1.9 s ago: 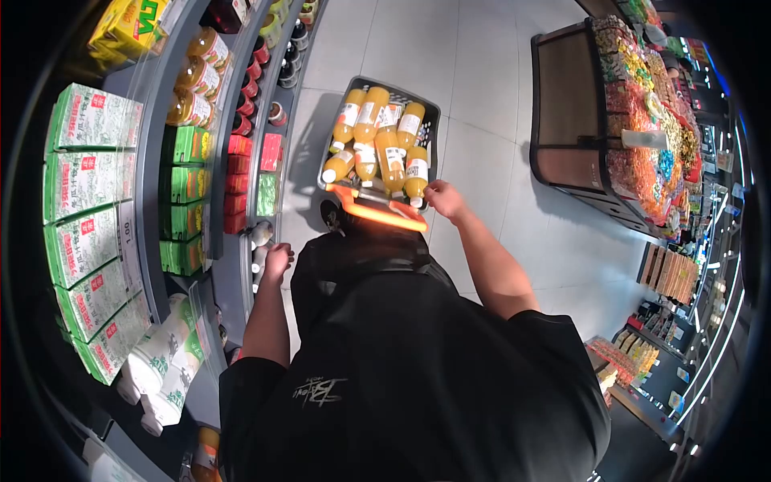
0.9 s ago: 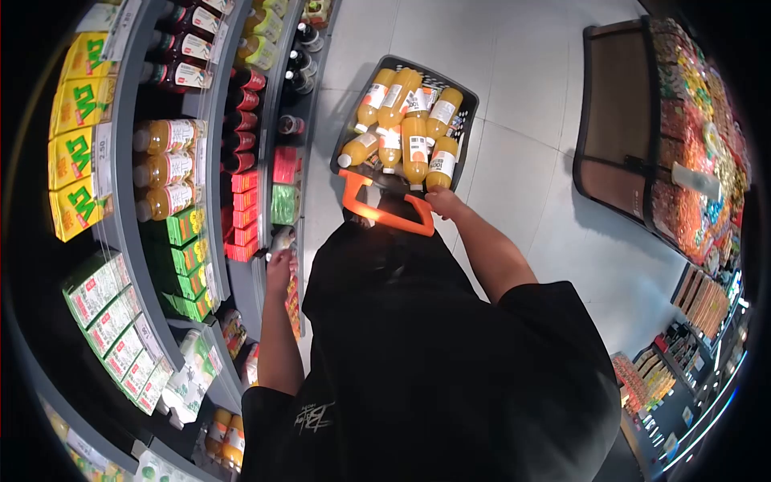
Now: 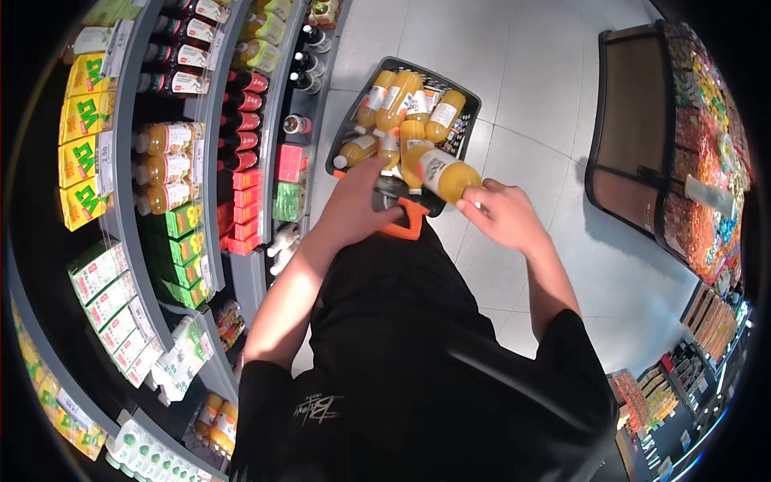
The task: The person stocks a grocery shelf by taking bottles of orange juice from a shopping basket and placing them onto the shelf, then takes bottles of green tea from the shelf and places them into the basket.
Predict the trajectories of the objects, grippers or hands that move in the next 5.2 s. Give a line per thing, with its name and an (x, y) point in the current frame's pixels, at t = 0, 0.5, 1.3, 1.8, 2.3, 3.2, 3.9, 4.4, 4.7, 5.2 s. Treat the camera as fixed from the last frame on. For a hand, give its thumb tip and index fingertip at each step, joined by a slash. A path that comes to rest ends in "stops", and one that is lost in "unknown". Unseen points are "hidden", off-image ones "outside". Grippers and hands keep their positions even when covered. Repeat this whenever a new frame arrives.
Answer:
orange juice bottle: (442, 174) (285, 202) (353, 382) (344, 372) (388, 370) (379, 386) (325, 398) (292, 421) (279, 421) (261, 402)
orange juice bottle: (411, 145) (411, 145) (421, 137) (368, 178) (235, 375) (208, 415) (208, 403) (208, 398) (215, 400) (218, 400)
left hand: (395, 202)/(387, 164) (308, 239)/(270, 202) (368, 373)/(360, 378) (349, 366)/(349, 368) (389, 364)/(397, 364) (375, 385)/(379, 383) (318, 409)/(318, 406) (289, 445)/(279, 442) (273, 455)/(258, 452) (260, 449)/(242, 445)
right hand: (465, 202)/(471, 202) (423, 155)/(426, 153) (402, 159)/(406, 155) (344, 207)/(351, 182) (210, 407)/(209, 398) (196, 430)/(187, 427) (212, 418)/(196, 409) (214, 410)/(199, 403) (214, 409)/(204, 404) (215, 407)/(207, 402)

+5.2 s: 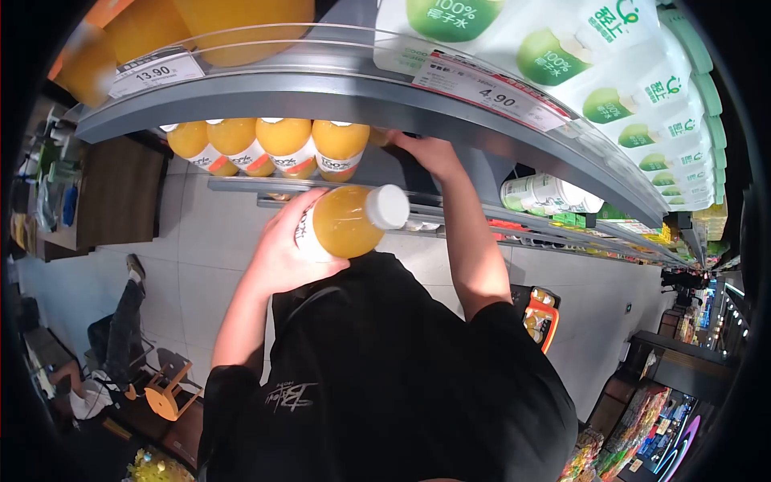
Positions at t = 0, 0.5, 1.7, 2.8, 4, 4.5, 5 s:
black shopping basket with orange handle: (536, 316) (536, 316) (536, 316) (536, 316) (536, 316) (566, 333) (562, 338)
orange juice bottle: (345, 222) (444, 205) (399, 151) (376, 147) stops
orange juice bottle: (383, 137) (398, 121) stops
left hand: (342, 266)/(323, 193) (414, 239)/(404, 170) (346, 136)/(331, 112) (290, 285)/(285, 285) (524, 298)/(526, 294) (555, 329)/(553, 324) (541, 325)/(546, 324)
right hand: (397, 136)/(401, 118) (383, 233)/(401, 195) (364, 171)/(399, 135) (415, 354)/(412, 357) (437, 378)/(432, 378) (542, 351)/(535, 352) (542, 341)/(530, 346)

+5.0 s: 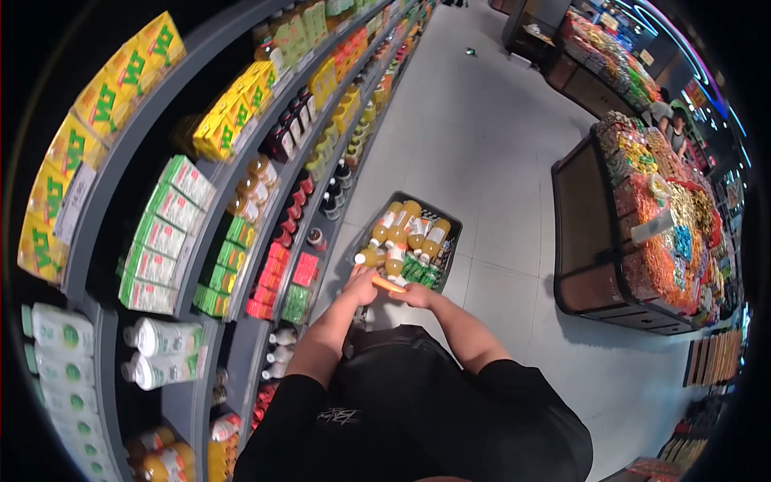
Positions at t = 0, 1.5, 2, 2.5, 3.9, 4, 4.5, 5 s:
black shopping basket with orange handle: (407, 247) (415, 313) (429, 319) (439, 323) (362, 359) (358, 361) (341, 375) (330, 393)
left hand: (372, 289)/(377, 274) (500, 358)/(492, 354) (526, 305)/(520, 309) (524, 288)/(519, 292) (433, 329)/(429, 331) (419, 328)/(416, 329) (384, 343)/(385, 345) (351, 364)/(354, 366)
right hand: (390, 295)/(403, 300) (508, 329)/(501, 324) (515, 293)/(508, 291) (512, 274)/(503, 275) (416, 312)/(411, 312) (399, 314)/(393, 316) (358, 335)/(358, 338) (326, 360)/(326, 360)

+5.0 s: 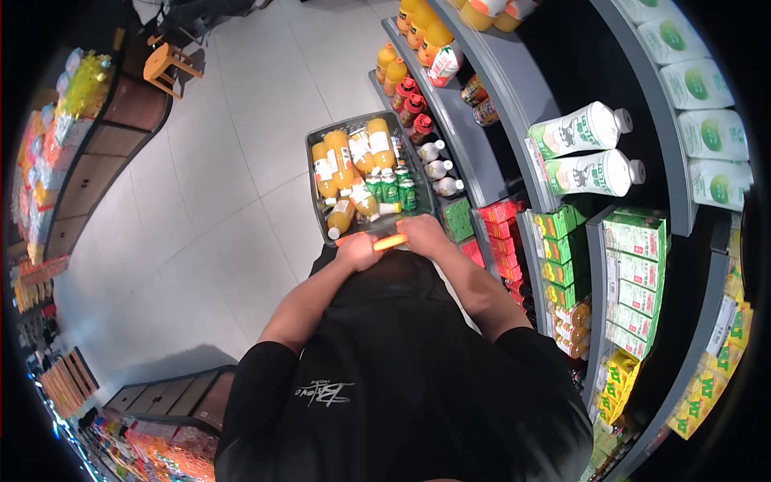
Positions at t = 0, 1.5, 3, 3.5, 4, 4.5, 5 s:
black shopping basket with orange handle: (369, 178) (339, 136) stops
orange juice bottle: (340, 159) (291, 110) (405, 10) outside outside outside outside
orange juice bottle: (341, 217) (341, 217) (321, 187) (291, 183) (262, 208) (256, 194) (260, 184)
left hand: (380, 252)/(374, 250) (236, 236)/(240, 239) (309, 162)/(305, 156) (263, 166)/(255, 164) (236, 193)/(227, 191) (233, 166)/(225, 164) (245, 142)/(237, 139)
right hand: (406, 236)/(405, 235) (311, 144)/(321, 145) (474, 65)/(459, 84) (547, 18)/(558, 45) outside outside outside

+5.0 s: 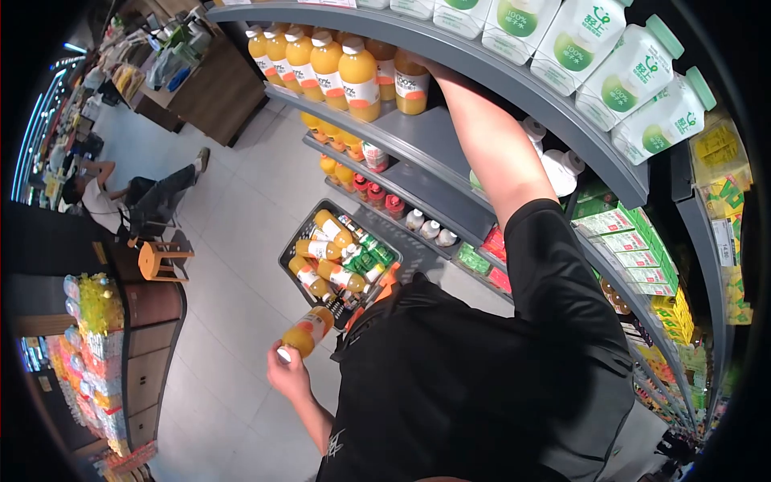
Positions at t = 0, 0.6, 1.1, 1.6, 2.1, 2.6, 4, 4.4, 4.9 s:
orange juice bottle: (411, 82) (381, 98) stops
orange juice bottle: (306, 334) (309, 293) (345, 255) (387, 161) (401, 105) (389, 94) stops
orange juice bottle: (342, 277) (342, 277) (342, 277) (342, 277) (342, 277) (342, 277) (342, 277) (342, 277) (320, 260)
left hand: (288, 347)/(280, 345) (279, 299)/(273, 298) (319, 232)/(315, 237) (333, 271)/(329, 266) (348, 327)/(353, 325) (351, 320)/(354, 320) (344, 302)/(347, 303) (333, 299)/(334, 296) (326, 282)/(319, 278)
right hand: (396, 29)/(413, 22) (367, 190)/(369, 185) (359, 294)/(350, 230) (381, 186)/(396, 135) (383, 126)/(410, 94) (376, 115)/(406, 87) (357, 278)/(365, 275) (345, 288)/(347, 282) (329, 270)/(330, 267)

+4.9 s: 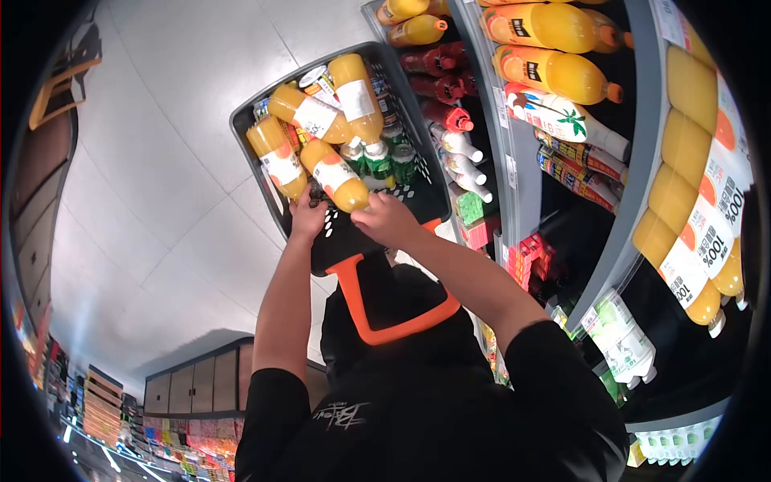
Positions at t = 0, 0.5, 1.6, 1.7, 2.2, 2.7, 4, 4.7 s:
orange juice bottle: (335, 176) (399, 217) (641, 372) (650, 360) (656, 281) (666, 273) (671, 351) (671, 351)
orange juice bottle: (278, 159) (281, 153) (281, 300) (278, 305) (266, 310) (274, 311) (456, 385) (522, 387)
left hand: (324, 205)/(308, 185) (328, 196)/(321, 187) (291, 368)/(292, 366) (291, 369)/(291, 367) (284, 382)/(283, 374) (290, 381)/(288, 373) (472, 481)/outside (508, 478)/(532, 474)
right hand: (360, 222)/(361, 217) (417, 263)/(422, 255) (632, 440)/(639, 428) (645, 428)/(652, 415) (692, 341)/(687, 316) (701, 319)/(702, 304) (503, 419)/(527, 409) (521, 435)/(556, 435)

